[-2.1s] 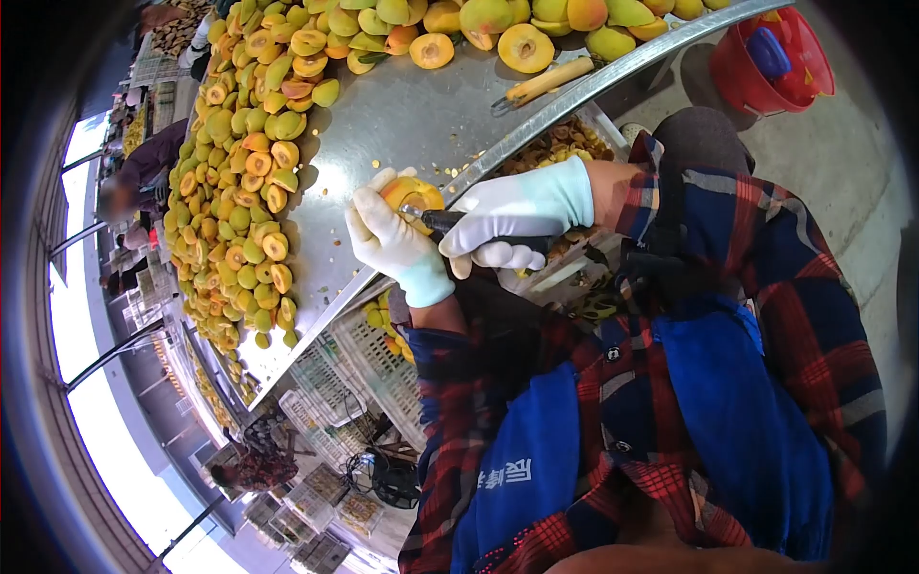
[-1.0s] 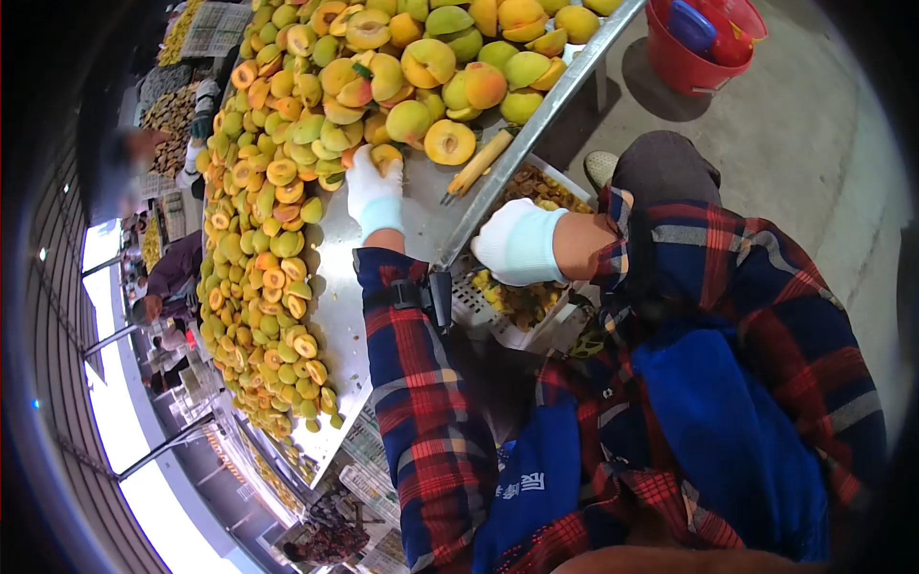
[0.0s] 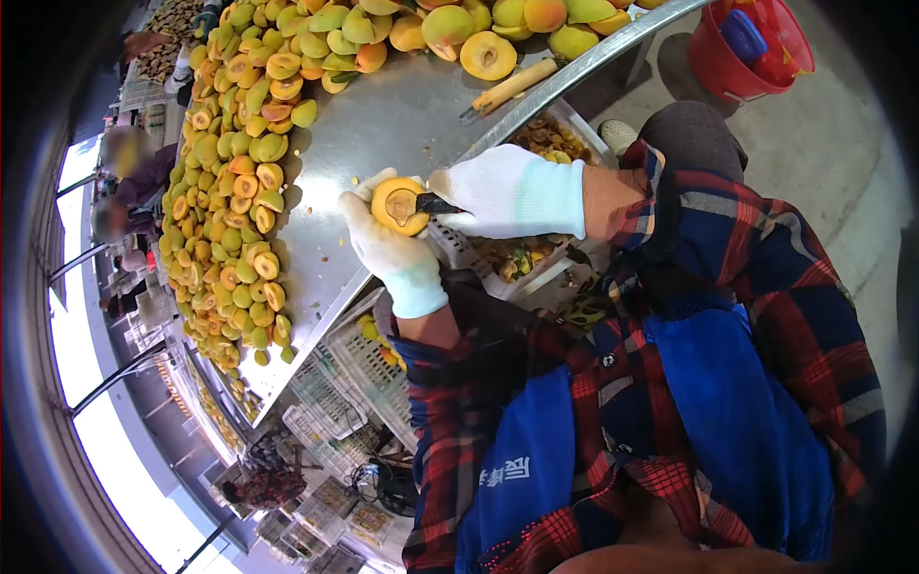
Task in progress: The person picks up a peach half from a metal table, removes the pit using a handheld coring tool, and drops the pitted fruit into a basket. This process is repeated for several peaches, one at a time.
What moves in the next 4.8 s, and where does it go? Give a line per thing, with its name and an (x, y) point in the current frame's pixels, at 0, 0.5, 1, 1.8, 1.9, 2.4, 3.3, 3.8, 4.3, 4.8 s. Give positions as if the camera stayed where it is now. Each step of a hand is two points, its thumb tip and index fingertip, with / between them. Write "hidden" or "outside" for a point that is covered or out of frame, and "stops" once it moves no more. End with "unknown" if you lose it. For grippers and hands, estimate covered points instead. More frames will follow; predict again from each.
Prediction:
black-handled coring tool: (435, 204) (441, 209) (438, 196) (432, 210) (434, 212) (429, 224) (489, 232) (471, 220) (452, 206) (430, 190)
green-skinned peach half: (401, 205) (404, 211) (393, 189) (393, 203) (400, 208) (398, 210) (340, 277) hidden hidden hidden
large yellow peach half: (488, 56) (488, 56) (488, 56) (488, 56) (488, 56) (488, 56) (488, 56) (488, 56) (435, 97) (383, 184)
left hand: (351, 194)/(382, 176) (341, 190)/(403, 175) (349, 193)/(379, 159) (347, 191)/(387, 171) (345, 187)/(397, 172) (334, 190)/(402, 174) (303, 281)/(329, 252) (480, 68)/(446, 36) (438, 93)/(415, 84) (329, 184)/(372, 157)
right hand: (442, 221)/(455, 196) (454, 219)/(455, 197) (441, 226)/(469, 231) (444, 236)/(443, 211) (443, 239)/(458, 237) (443, 259)/(474, 256) (505, 242)/(507, 220) (533, 213)/(535, 190) (529, 214)/(530, 193) (437, 212)/(454, 193)

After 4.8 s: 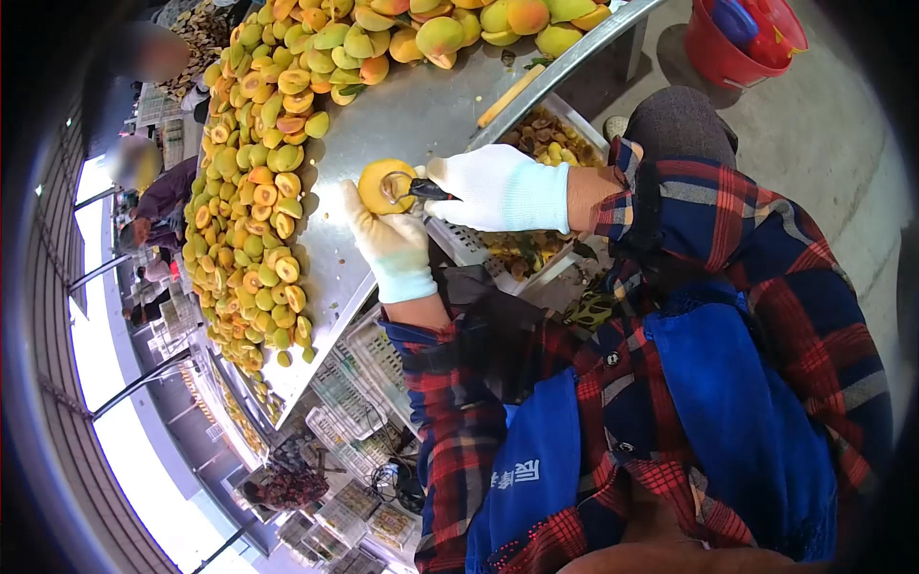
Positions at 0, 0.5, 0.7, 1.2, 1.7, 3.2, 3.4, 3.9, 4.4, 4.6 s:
black-handled coring tool: (429, 189) (423, 207) (420, 207) (418, 202) (421, 210) (495, 218) (489, 231) (477, 241) (430, 227) (390, 217)
yellow-green peach half: (289, 208) (289, 208) (289, 208) (289, 208) (289, 208) (289, 208) (289, 208) (295, 206) (292, 216) (310, 227)
left hand: (338, 188)/(377, 162) (336, 201)/(373, 178) (346, 196)/(370, 181) (348, 193)/(369, 177) (349, 189)/(388, 176) (332, 347)/(334, 344) (311, 291)/(303, 288) (292, 211)/(281, 203) (282, 217)/(285, 204) (289, 233)/(300, 206)
right hand: (436, 209)/(453, 191) (427, 228)/(445, 213) (429, 240)/(454, 232) (432, 229)/(454, 233) (435, 239)/(458, 245) (503, 231)/(509, 207) (498, 244)/(503, 219) (489, 250)/(492, 230) (438, 247)/(436, 217) (391, 243)/(390, 211)

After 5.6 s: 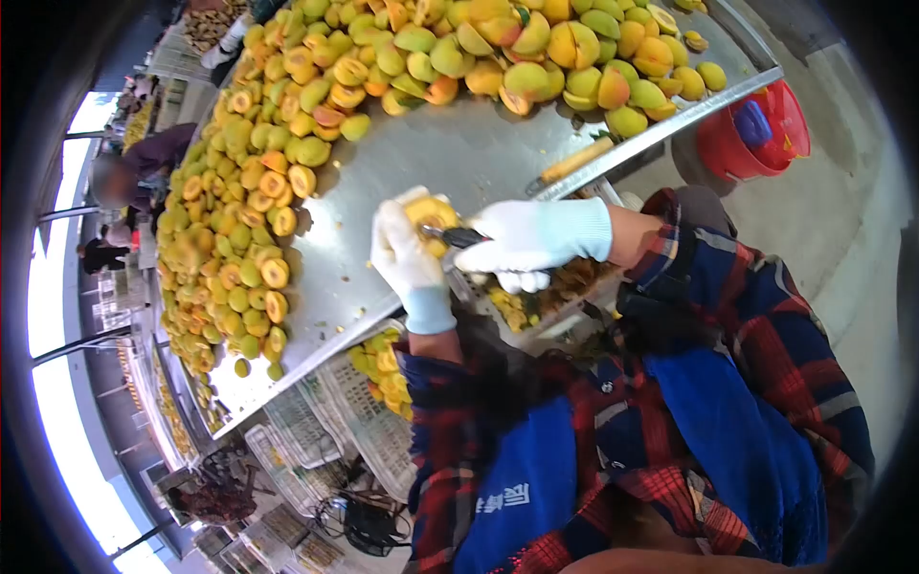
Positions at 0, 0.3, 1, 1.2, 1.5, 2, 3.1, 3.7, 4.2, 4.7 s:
black-handled coring tool: (462, 237) (465, 245) (471, 248) (480, 259) hidden hidden (469, 219) (466, 214) (469, 225) (477, 227)
yellow-green peach half: (431, 222) (433, 221) (442, 216) (437, 221) (332, 325) hidden hidden hidden hidden hidden
large orange peach half: (302, 181) (302, 181) (302, 181) (302, 181) (302, 181) (301, 181) (422, 216) (429, 216) (439, 212) (447, 209)
left hand: (387, 206)/(413, 195) (389, 210)/(415, 194) (382, 204)/(439, 183) (377, 215)/(430, 190) (302, 316)/(321, 308) (297, 181)/(280, 185) (377, 206)/(407, 187) (435, 223)/(418, 198) (389, 197)/(420, 190) (406, 190)/(423, 190)
right hand: (464, 267)/(485, 276) (467, 271)/(492, 285) (470, 279)/(478, 290) (479, 282)/(479, 252) (553, 278)/(561, 266) (531, 292)/(535, 274) (472, 238)/(490, 221) (474, 226)/(491, 207) (475, 238)/(489, 224) (474, 255)/(503, 260)

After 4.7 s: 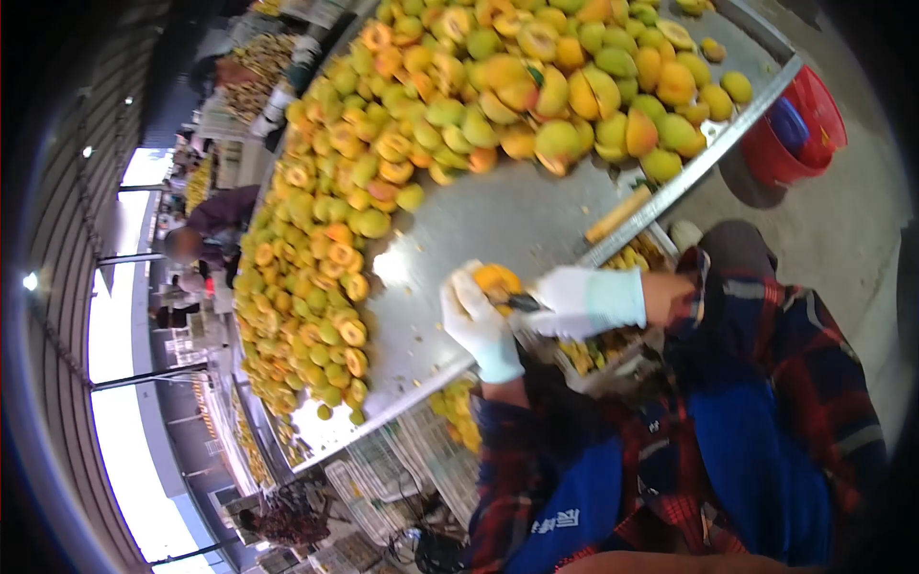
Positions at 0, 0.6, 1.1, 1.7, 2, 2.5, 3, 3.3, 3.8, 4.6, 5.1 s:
black-handled coring tool: (524, 303) (519, 303) (519, 324) (583, 307) (579, 333) (551, 331) (524, 365) (533, 356) (531, 347) (554, 330) (544, 307)
large orange peach half: (497, 286) (490, 284) (491, 296) (428, 413) hidden hidden hidden hidden hidden hidden hidden
yellow peach half: (352, 331) (352, 331) (352, 331) (352, 331) (351, 332) (389, 292) (470, 351) (480, 357) (489, 337) (508, 327) (510, 301)
left hand: (457, 276)/(474, 270) (447, 279)/(473, 260) (437, 284)/(477, 260) (406, 394)/(409, 396) (352, 343)/(337, 346) (381, 288)/(378, 285) (427, 370)/(444, 327) (440, 391)/(449, 332) (459, 361)/(473, 310) (481, 337)/(500, 303) (466, 293)/(486, 271)
right hand: (522, 330)/(551, 329) (526, 332)/(541, 323) (520, 348)/(539, 357) (601, 319)/(607, 305) (586, 345)/(595, 325) (557, 346)/(564, 325) (539, 368)/(522, 342) (549, 364)/(527, 338) (539, 369)/(544, 339) (563, 341)/(578, 316) (553, 325)/(571, 310)

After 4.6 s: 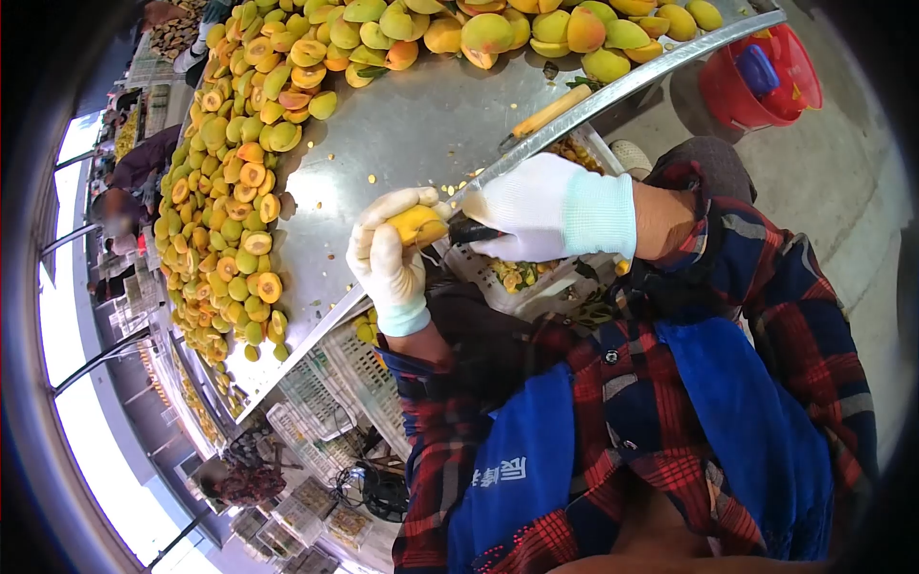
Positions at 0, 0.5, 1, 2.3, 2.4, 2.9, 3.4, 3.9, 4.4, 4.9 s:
black-handled coring tool: (471, 230) (460, 203) (435, 191) (439, 223) (441, 222) (439, 225) (436, 226) (435, 224) (433, 225) (470, 241)
yellow peach half: (415, 227) (421, 199) (385, 199) (405, 204) (401, 203) (407, 203) (402, 197) (396, 192) (405, 183) (372, 200)
left hand: (377, 234)/(404, 196) (369, 191)/(394, 167) (333, 201)/(363, 167) (352, 193)/(395, 180) (348, 195)/(393, 180) (368, 190)/(396, 172) (352, 192)/(381, 171) (350, 188)/(377, 167) (336, 184)/(397, 147) (316, 215)/(356, 169)
right hand: (482, 243)/(501, 215) (469, 224)/(493, 209) (437, 211)/(457, 188) (442, 250)/(476, 258) (446, 251)/(473, 250) (442, 253)/(466, 262) (441, 258)/(471, 271) (441, 257)/(465, 270) (434, 259)/(462, 267) (463, 263)/(468, 231)

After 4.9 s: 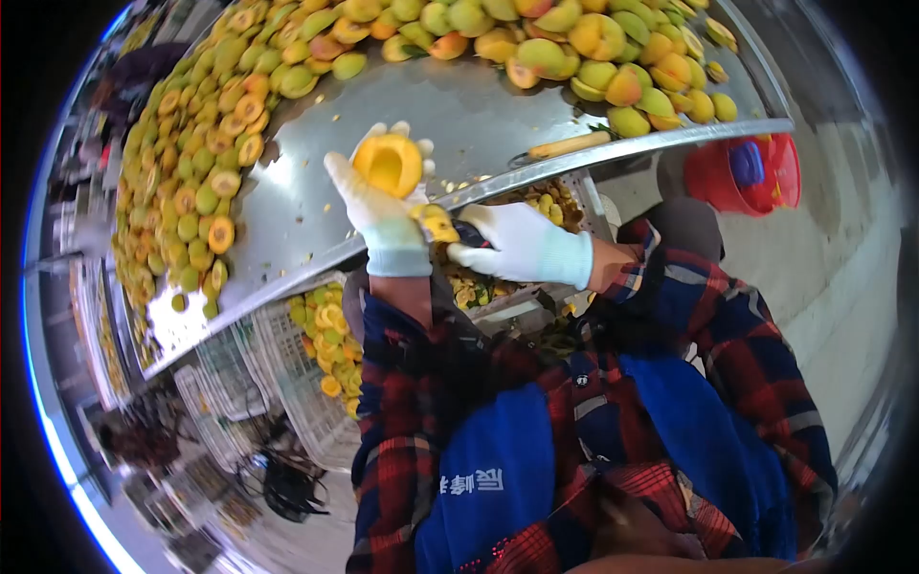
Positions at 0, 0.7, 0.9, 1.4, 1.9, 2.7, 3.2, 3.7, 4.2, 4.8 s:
black-handled coring tool: (468, 235) (515, 259) (523, 258) (529, 273) (516, 268) (499, 272) (491, 240) (521, 244) (512, 239) (518, 254)
small orange peach half: (250, 149) (250, 149) (250, 149) (250, 149) (250, 149) (250, 149) (250, 149) (258, 141) (358, 136) (458, 169)
white plastic fruit basket: (319, 362) (319, 362) (319, 362) (319, 362) (296, 332) (312, 364) (341, 358) stops
left hand: (325, 158)/(380, 129) (344, 408)/(341, 404) (374, 390)/(364, 393) (352, 286)/(331, 289) (364, 350)/(356, 349) (375, 379)/(370, 379) (328, 342)/(333, 351) (267, 139)/(247, 138) (362, 133)/(338, 106) (436, 159)/(450, 136)
right hand: (459, 253)/(467, 226) (519, 270)/(532, 251) (524, 274)/(536, 250) (526, 288)/(545, 279) (515, 283)/(534, 275) (496, 286)/(510, 270) (488, 258)/(502, 244) (516, 260)/(532, 250) (521, 253)/(507, 290) (521, 280)/(520, 292)

